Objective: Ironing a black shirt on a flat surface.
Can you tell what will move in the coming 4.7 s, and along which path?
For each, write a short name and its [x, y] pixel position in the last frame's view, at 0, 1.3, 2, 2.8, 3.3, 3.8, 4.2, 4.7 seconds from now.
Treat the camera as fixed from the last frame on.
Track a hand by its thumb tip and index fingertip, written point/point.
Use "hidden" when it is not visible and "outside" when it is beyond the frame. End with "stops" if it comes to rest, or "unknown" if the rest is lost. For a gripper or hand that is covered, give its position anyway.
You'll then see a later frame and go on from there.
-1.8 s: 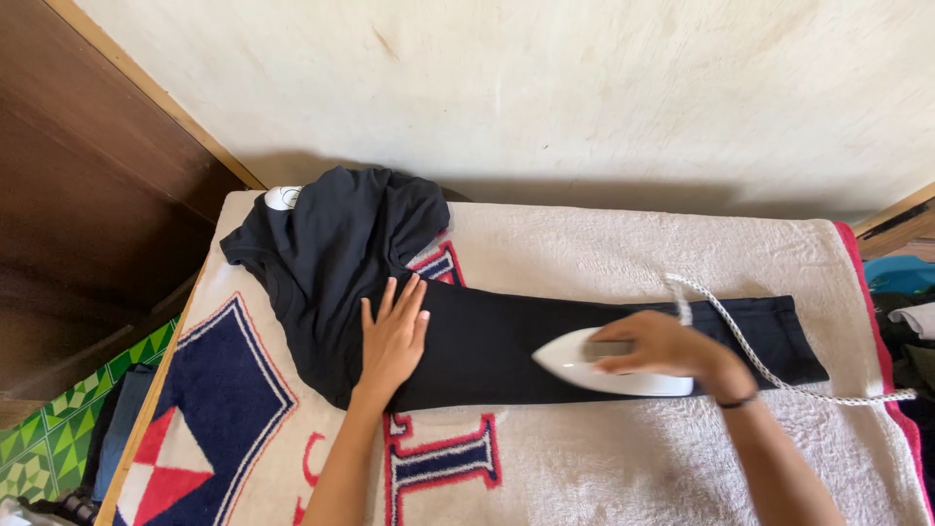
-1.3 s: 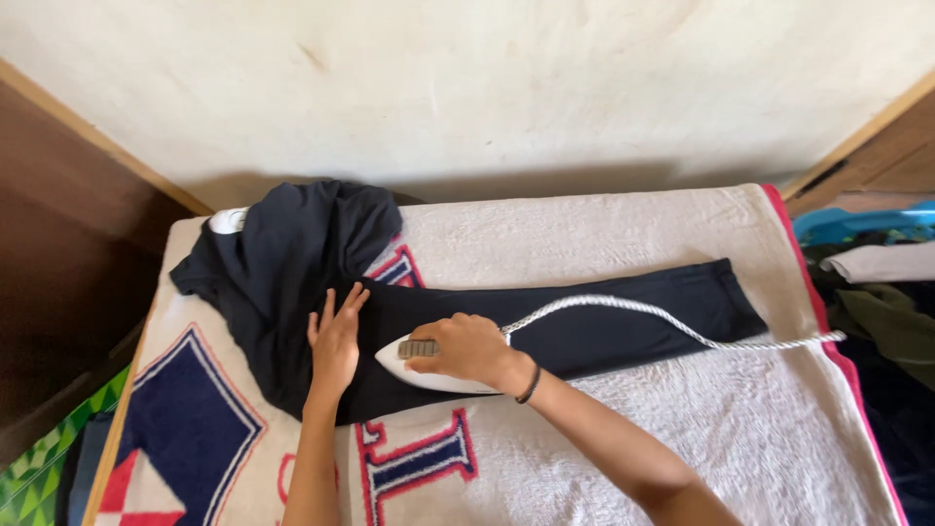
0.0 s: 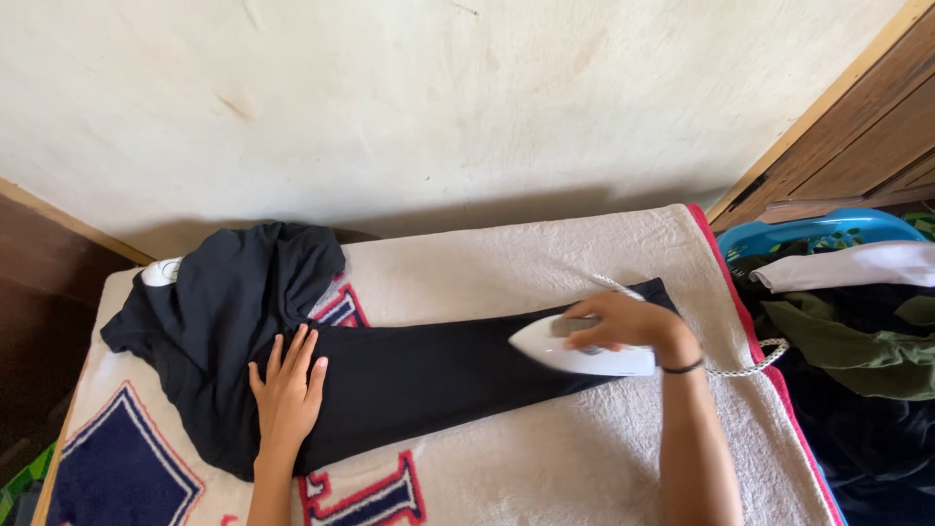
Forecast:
white corded clothes iron: [587, 346] [693, 238] stops
black long-sleeved shirt: [314, 351] [314, 351] [340, 333] [490, 348] [477, 348] [434, 225] [422, 145] [486, 152]
left hand: [324, 362]/[313, 333] [235, 384]/[189, 384] [196, 256]/[210, 231] [533, 438]/[549, 400] [441, 458]/[432, 415] [339, 229]/[318, 203] [239, 160]/[204, 126] [311, 196]/[237, 162]
right hand: [569, 344]/[566, 325] [680, 271]/[691, 259] [500, 337]/[503, 298] [527, 288]/[479, 276] [512, 255]/[492, 253] [592, 127]/[590, 112] [567, 136]/[604, 93] [617, 111]/[689, 92]

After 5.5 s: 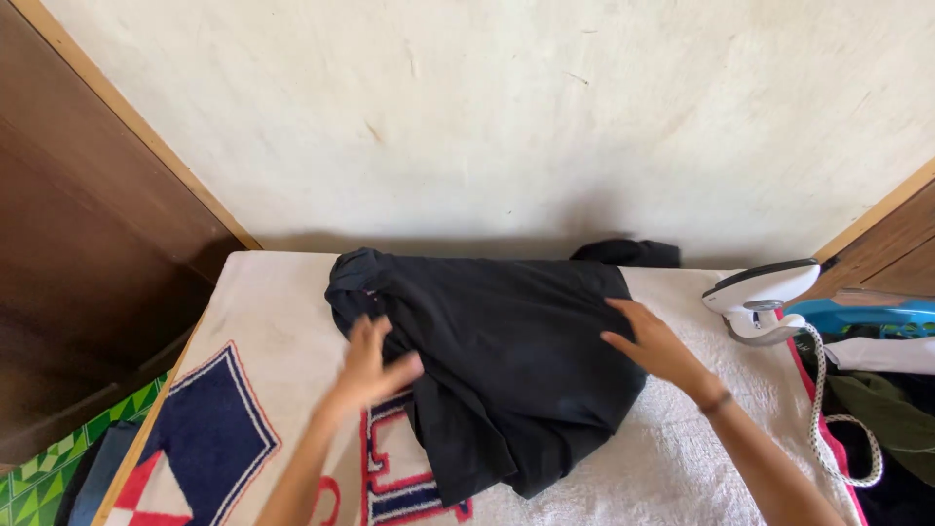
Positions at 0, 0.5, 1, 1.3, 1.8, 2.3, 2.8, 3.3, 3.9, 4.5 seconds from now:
black long-sleeved shirt: [500, 351] [504, 329] [510, 333] [517, 325] [504, 336] [513, 341] [514, 338] [507, 341] [463, 275] [464, 258]
left hand: [410, 357]/[384, 320] [271, 297]/[258, 298] [441, 381]/[426, 362] [389, 358]/[393, 354] [433, 456]/[428, 424] [434, 472]/[437, 417] [455, 453]/[438, 431] [379, 381]/[382, 375] [320, 264]/[326, 280] [377, 199]/[390, 184]
right hand: [605, 334]/[609, 299] [668, 307]/[653, 302] [665, 367]/[653, 363] [701, 341]/[681, 315] [695, 399]/[686, 359] [716, 379]/[711, 357] [704, 393]/[704, 343] [704, 389]/[711, 347] [654, 265]/[642, 271] [604, 272]/[590, 267]

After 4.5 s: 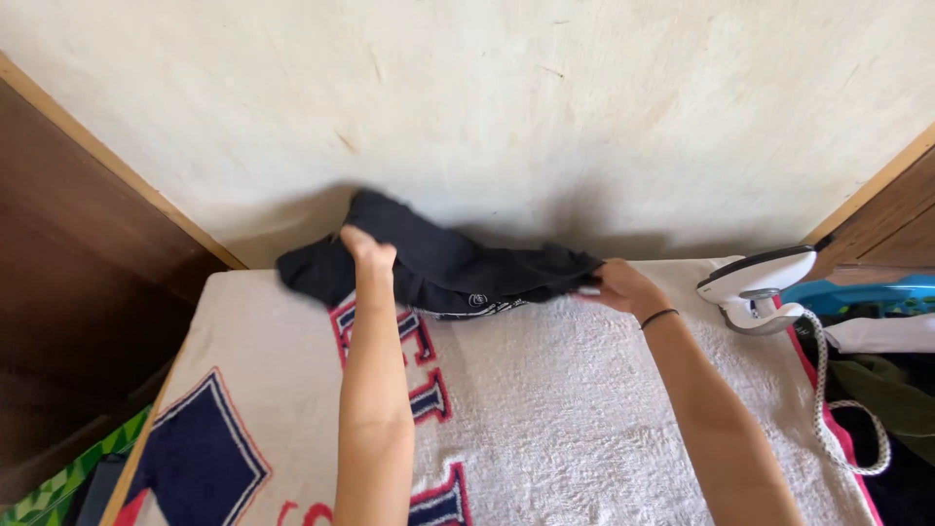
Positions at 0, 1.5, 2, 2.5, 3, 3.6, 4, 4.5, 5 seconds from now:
white corded clothes iron: [755, 286] [755, 286] [755, 286] [755, 286] [772, 304] [688, 411] [635, 292] [709, 439] [637, 283]
black long-sleeved shirt: [446, 266] [494, 133] [519, 381] [521, 392] stops
left hand: [354, 210]/[366, 194] [192, 114]/[192, 84] [328, 507]/[343, 494] [377, 468]/[358, 475] [671, 524]/[683, 476] [611, 430]/[605, 392] [616, 441]/[608, 397] [618, 437]/[609, 396] [617, 447]/[618, 411]
right hand: [590, 271]/[575, 267] [883, 26]/[861, 12] [748, 483]/[713, 459] [766, 395]/[790, 384] [759, 312]/[763, 312] [673, 384]/[669, 357] [619, 257]/[614, 246] [693, 429]/[683, 399] [623, 248]/[622, 238]

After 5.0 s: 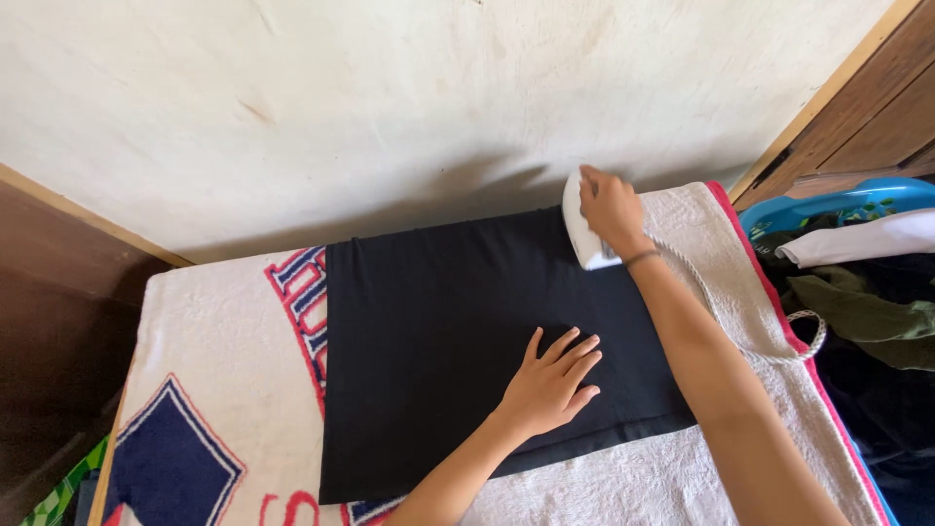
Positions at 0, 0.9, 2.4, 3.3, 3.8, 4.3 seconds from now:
white corded clothes iron: [592, 222] [589, 290] [553, 272] [521, 265] [510, 331] [515, 437]
left hand: [596, 392]/[595, 356] [576, 368]/[564, 335] [516, 327]/[505, 306] [366, 309]/[344, 304] [367, 312]/[347, 306] [361, 338]/[335, 325]
right hand: [583, 186]/[582, 174] [580, 261]/[576, 240] [543, 270]/[519, 239] [517, 249]/[522, 233] [507, 332]/[506, 326] [531, 441]/[513, 432]

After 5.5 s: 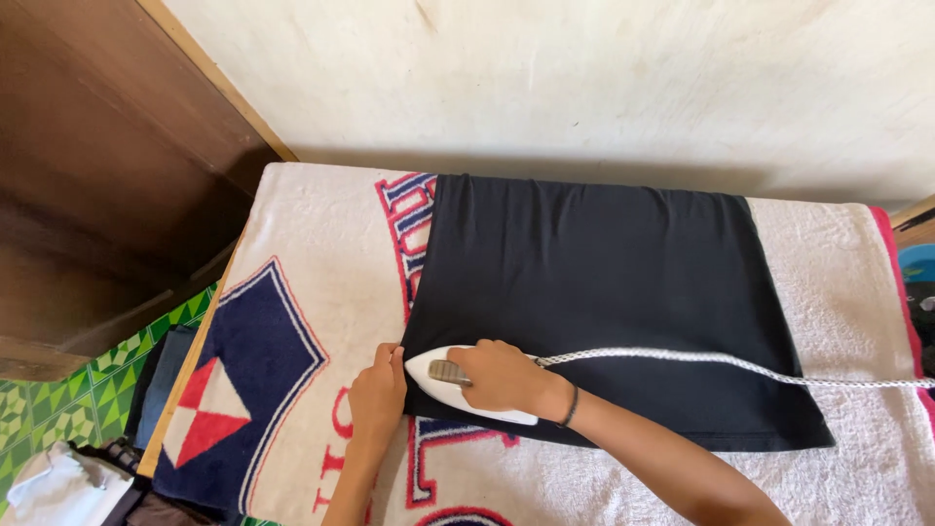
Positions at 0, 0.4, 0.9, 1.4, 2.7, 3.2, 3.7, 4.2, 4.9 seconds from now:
white corded clothes iron: [469, 383] [729, 407] [674, 377] [469, 340] [458, 413] [483, 381] [478, 298] [476, 205] [507, 352]
left hand: [399, 351]/[396, 350] [407, 350]/[397, 353] [402, 351]/[393, 357] [389, 352]/[389, 342] [359, 338]/[359, 321] [439, 205]/[425, 205] [437, 203]/[432, 207] stops
right hand: [474, 384]/[457, 368] [737, 411]/[724, 373] [666, 379]/[666, 370] [466, 341]/[450, 333] [447, 419]/[444, 407] [486, 387]/[475, 351] [479, 288]/[467, 255] [467, 197]/[454, 163] [505, 357]/[480, 329]

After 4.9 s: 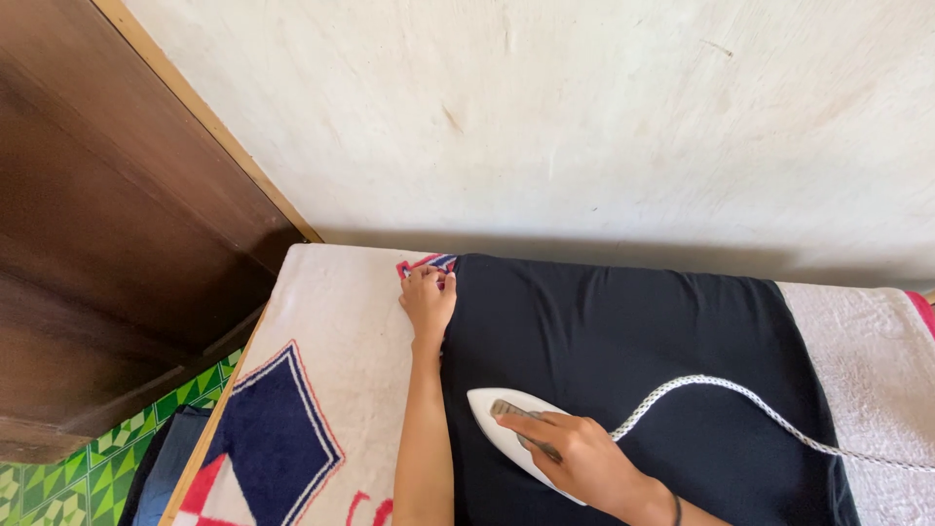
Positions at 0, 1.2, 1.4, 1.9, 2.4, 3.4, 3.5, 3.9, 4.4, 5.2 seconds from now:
white corded clothes iron: [529, 441] [580, 346] [633, 430] [637, 284] [637, 324] [511, 413] [527, 457] [555, 417] [699, 317] [738, 307]
left hand: [453, 276]/[445, 283] [454, 253]/[440, 261] [457, 251]/[444, 258] [454, 247]/[446, 240] [452, 247]/[446, 243] [425, 250]/[417, 238] [422, 260]/[415, 251] [475, 272]/[471, 262] [480, 274]/[464, 255] [477, 274]/[462, 255]
right hand: [527, 446]/[501, 415] [583, 341]/[552, 312] [634, 432]/[605, 403] [634, 275]/[623, 244] [641, 317]/[618, 284] [515, 417]/[473, 404] [527, 464]/[484, 451] [552, 416]/[526, 388] [701, 302]/[702, 264] [747, 296]/[747, 257]

